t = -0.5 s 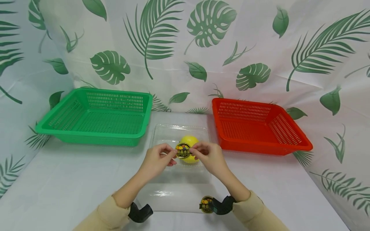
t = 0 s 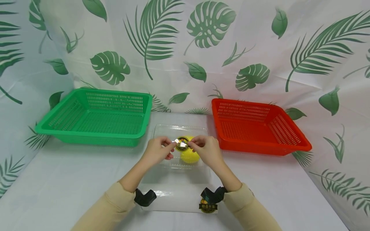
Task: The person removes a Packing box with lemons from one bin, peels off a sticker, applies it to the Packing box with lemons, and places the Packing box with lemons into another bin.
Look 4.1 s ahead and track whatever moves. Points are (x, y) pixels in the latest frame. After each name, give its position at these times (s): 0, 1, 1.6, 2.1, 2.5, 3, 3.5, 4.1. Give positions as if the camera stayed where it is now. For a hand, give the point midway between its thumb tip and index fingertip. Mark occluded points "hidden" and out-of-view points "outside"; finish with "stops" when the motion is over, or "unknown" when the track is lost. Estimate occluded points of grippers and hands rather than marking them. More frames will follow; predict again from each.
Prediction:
left hand: (181, 145) (180, 141) (181, 142) (181, 143) (180, 142) (179, 141) (178, 138) (176, 138)

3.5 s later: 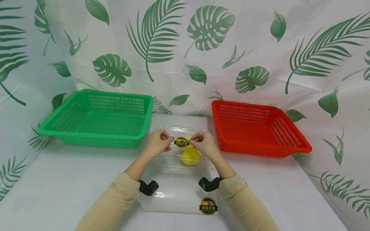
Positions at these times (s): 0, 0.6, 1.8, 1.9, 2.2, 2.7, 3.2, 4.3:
left hand: (178, 139) (176, 139) (159, 145) (157, 147) (156, 147) (157, 145) (160, 143) (163, 140)
right hand: (196, 141) (198, 142) (213, 145) (217, 146) (226, 146) (242, 147) (260, 145) (281, 147)

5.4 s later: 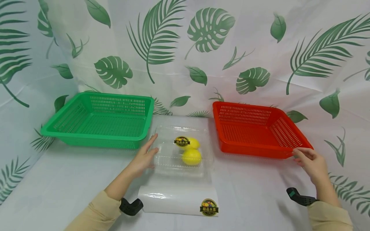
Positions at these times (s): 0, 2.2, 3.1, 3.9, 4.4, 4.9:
round black and gold sticker: (182, 141) (220, 109) (234, 109) (247, 109) (255, 113) (253, 115)
clear plastic box with lemons: (182, 150) (221, 118) (236, 118) (249, 119) (256, 122) (255, 123)
left hand: (164, 140) (200, 104) (216, 104) (230, 105) (237, 108) (237, 111)

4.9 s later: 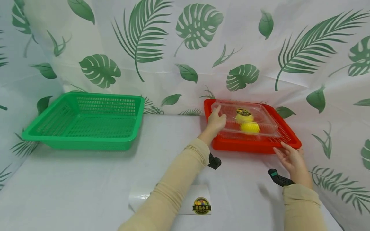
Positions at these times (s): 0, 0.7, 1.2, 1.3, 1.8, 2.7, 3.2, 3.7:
round black and gold sticker: (243, 112) (240, 120) stops
clear plastic box with lemons: (245, 120) (239, 126) stops
left hand: (228, 109) (230, 115) (233, 115) (233, 116) (233, 120) (234, 124) (233, 120) (226, 117)

